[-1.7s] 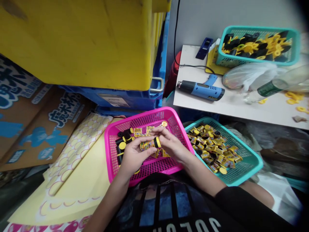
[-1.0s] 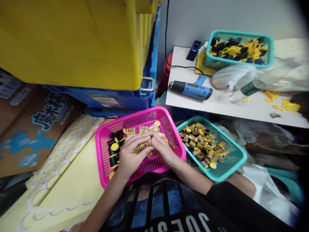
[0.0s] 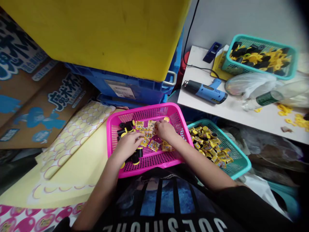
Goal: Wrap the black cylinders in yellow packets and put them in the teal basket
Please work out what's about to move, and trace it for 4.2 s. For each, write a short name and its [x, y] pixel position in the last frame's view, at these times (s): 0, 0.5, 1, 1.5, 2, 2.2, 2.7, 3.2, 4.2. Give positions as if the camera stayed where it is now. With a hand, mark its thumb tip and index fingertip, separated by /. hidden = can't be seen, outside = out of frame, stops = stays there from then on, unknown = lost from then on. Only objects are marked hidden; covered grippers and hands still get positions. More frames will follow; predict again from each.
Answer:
black cylinder with yellow cap: hidden hidden hidden hidden [139, 151] [137, 148] [144, 127] [148, 129] [144, 136]
yellow printed packet: hidden [154, 122] [152, 127] [147, 127] [134, 129] [131, 127] [135, 130] [139, 131] [141, 137]
left hand: [143, 138]/[146, 137] [140, 134]/[141, 134] [150, 133]/[147, 124] [147, 130]/[142, 119] [131, 127]/[130, 125] [127, 128]/[126, 125] [131, 131]/[131, 128] [136, 130]/[136, 127] [147, 140]/[145, 132]
right hand: [155, 131]/[155, 127] [158, 124]/[161, 125] [161, 128]/[160, 127] [148, 131]/[150, 131] [136, 142]/[141, 142] [136, 154]/[137, 149] [149, 126]/[149, 122] [151, 127]/[152, 122] [150, 130]/[142, 131]

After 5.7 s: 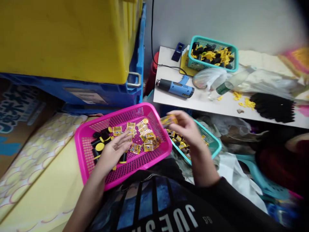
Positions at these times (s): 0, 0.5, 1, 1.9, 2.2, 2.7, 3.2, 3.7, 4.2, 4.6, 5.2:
black cylinder with yellow cap: [118, 159] [118, 159] [118, 159] [118, 159] [118, 159] [123, 134] [118, 133] [120, 136] [121, 140] [141, 133] hidden
yellow printed packet: hidden hidden [131, 130] [117, 131] [113, 134] [107, 138] [113, 138] [116, 139] [119, 142] [140, 134] hidden
left hand: [131, 143]/[130, 134] [127, 152]/[130, 148] [129, 148]/[131, 142] [118, 135]/[112, 127] [108, 132]/[107, 130] [102, 140]/[104, 137] [110, 138]/[112, 135] [120, 139]/[120, 133] [126, 143]/[124, 136] [129, 142]/[127, 132] [128, 151]/[130, 146]
right hand: [169, 127]/[167, 116] [139, 143]/[139, 142] [132, 127]/[134, 127] [121, 131]/[126, 135] [120, 135]/[120, 141] [123, 139]/[120, 132] [123, 134]/[124, 128] [124, 141]/[124, 132] [124, 136]/[117, 134] [146, 137]/[143, 127] [131, 128]/[130, 126]

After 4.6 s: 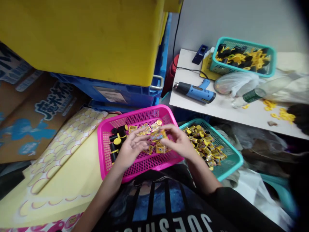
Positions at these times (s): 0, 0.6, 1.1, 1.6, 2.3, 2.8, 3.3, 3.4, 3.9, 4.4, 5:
black cylinder with yellow cap: hidden hidden hidden hidden [123, 135] [132, 127] [135, 132] [136, 131] [133, 133] [134, 139] [153, 135]
yellow printed packet: hidden hidden [137, 129] [136, 130] [113, 129] [119, 135] [124, 134] [126, 134] [125, 135] [129, 141] [150, 135]
left hand: [146, 142]/[144, 132] [141, 151]/[143, 146] [137, 134]/[131, 130] [136, 136]/[133, 128] [109, 130]/[108, 129] [112, 135]/[113, 132] [119, 135]/[119, 131] [119, 134]/[120, 130] [131, 138]/[128, 129] [140, 144]/[136, 135] [139, 140]/[140, 128]
right hand: [163, 140]/[160, 129] [145, 128]/[145, 127] [138, 130]/[138, 125] [140, 129]/[145, 130] [125, 135]/[127, 133] [135, 131]/[135, 122] [137, 137]/[139, 127] [138, 136]/[140, 127] [134, 141]/[138, 129] [138, 134]/[130, 132] [156, 139]/[153, 130]

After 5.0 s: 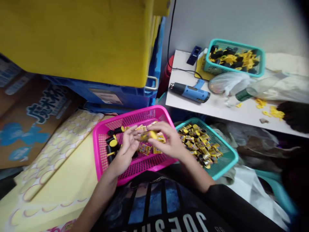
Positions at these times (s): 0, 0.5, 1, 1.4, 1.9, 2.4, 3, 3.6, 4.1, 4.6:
black cylinder with yellow cap: [132, 157] [132, 157] [132, 157] [132, 157] [133, 151] [135, 137] [133, 141] [136, 144] [161, 139] hidden
yellow printed packet: hidden hidden [131, 136] [124, 135] [120, 138] [127, 141] [127, 143] [133, 145] [158, 140] hidden
left hand: [137, 140]/[137, 128] [136, 152]/[139, 153] [131, 138]/[126, 134] [130, 140]/[126, 133] [116, 138]/[117, 134] [124, 141]/[126, 137] [134, 145]/[132, 136] [140, 147]/[137, 139] [142, 142]/[139, 130] [138, 148]/[138, 140]
right hand: [153, 139]/[150, 131] [147, 139]/[146, 137] [132, 141]/[135, 135] [127, 134]/[134, 138] [132, 157]/[129, 152] [136, 137]/[137, 133] [137, 138]/[132, 135] [140, 138]/[134, 137] [164, 144]/[161, 135] [145, 133]/[144, 132]

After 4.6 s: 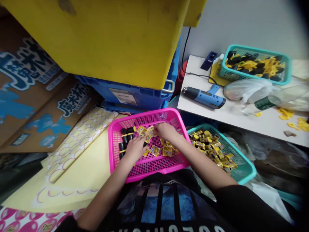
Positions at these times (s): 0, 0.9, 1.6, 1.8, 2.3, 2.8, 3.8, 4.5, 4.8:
black cylinder with yellow cap: hidden [143, 150] [143, 150] [143, 150] [143, 150] [144, 150] [147, 132] [144, 136] [145, 138]
yellow printed packet: hidden hidden [142, 131] [141, 133] [144, 128] [135, 134] [139, 133] [139, 138] [140, 139]
left hand: [147, 147]/[148, 139] [143, 132]/[140, 133] [142, 133]/[138, 127] [142, 135]/[137, 129] [143, 129]/[138, 123] [137, 136]/[134, 129] [134, 134]/[134, 129] [145, 141]/[143, 133] [147, 143]/[143, 134]
right hand: [155, 133]/[154, 132] [157, 133]/[154, 136] [150, 128]/[150, 131] [152, 126]/[155, 129] [144, 131]/[145, 134] [148, 153]/[143, 148] [148, 134]/[149, 128] [148, 130]/[138, 131] [148, 132]/[141, 133]

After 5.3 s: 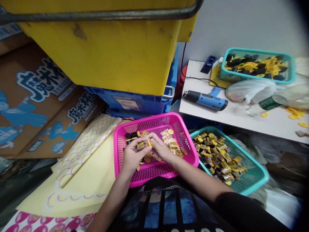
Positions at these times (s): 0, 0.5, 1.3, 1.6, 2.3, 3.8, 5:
black cylinder with yellow cap: [146, 144] [149, 145] [187, 141] hidden hidden hidden hidden
yellow printed packet: [142, 146] [147, 145] [186, 141] hidden hidden hidden hidden
black cylinder with yellow cap: hidden hidden hidden hidden hidden [139, 145] [144, 139]
yellow printed packet: hidden hidden hidden hidden [148, 133] [130, 135] [137, 140]
left hand: [151, 147]/[146, 139] [155, 150]/[152, 139] [166, 151]/[167, 134] [139, 141]/[140, 134] [140, 152]/[143, 148] [124, 135]/[124, 134] [145, 142]/[142, 134]
right hand: [150, 140]/[145, 141] [155, 144]/[145, 140] [190, 145]/[189, 137] [220, 142]/[222, 138] [148, 133]/[149, 132] [135, 154]/[136, 146] [146, 144]/[146, 135]

